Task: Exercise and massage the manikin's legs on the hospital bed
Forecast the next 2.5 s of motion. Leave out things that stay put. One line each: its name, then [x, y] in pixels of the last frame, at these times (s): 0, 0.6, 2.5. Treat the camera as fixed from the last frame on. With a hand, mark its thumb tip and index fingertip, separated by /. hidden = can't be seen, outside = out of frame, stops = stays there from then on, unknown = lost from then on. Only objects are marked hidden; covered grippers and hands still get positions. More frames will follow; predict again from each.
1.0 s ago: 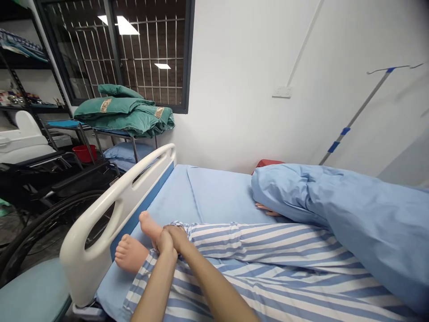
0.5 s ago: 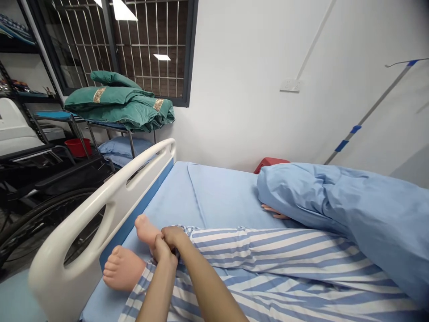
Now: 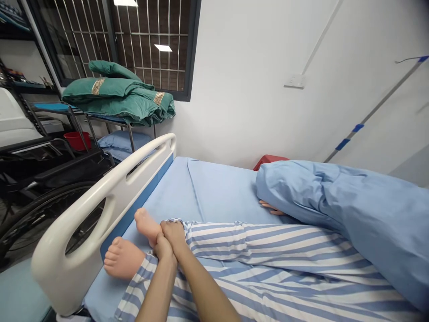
left hand: [139, 232]/[139, 244] [117, 241]/[121, 251] [151, 229]/[152, 238]

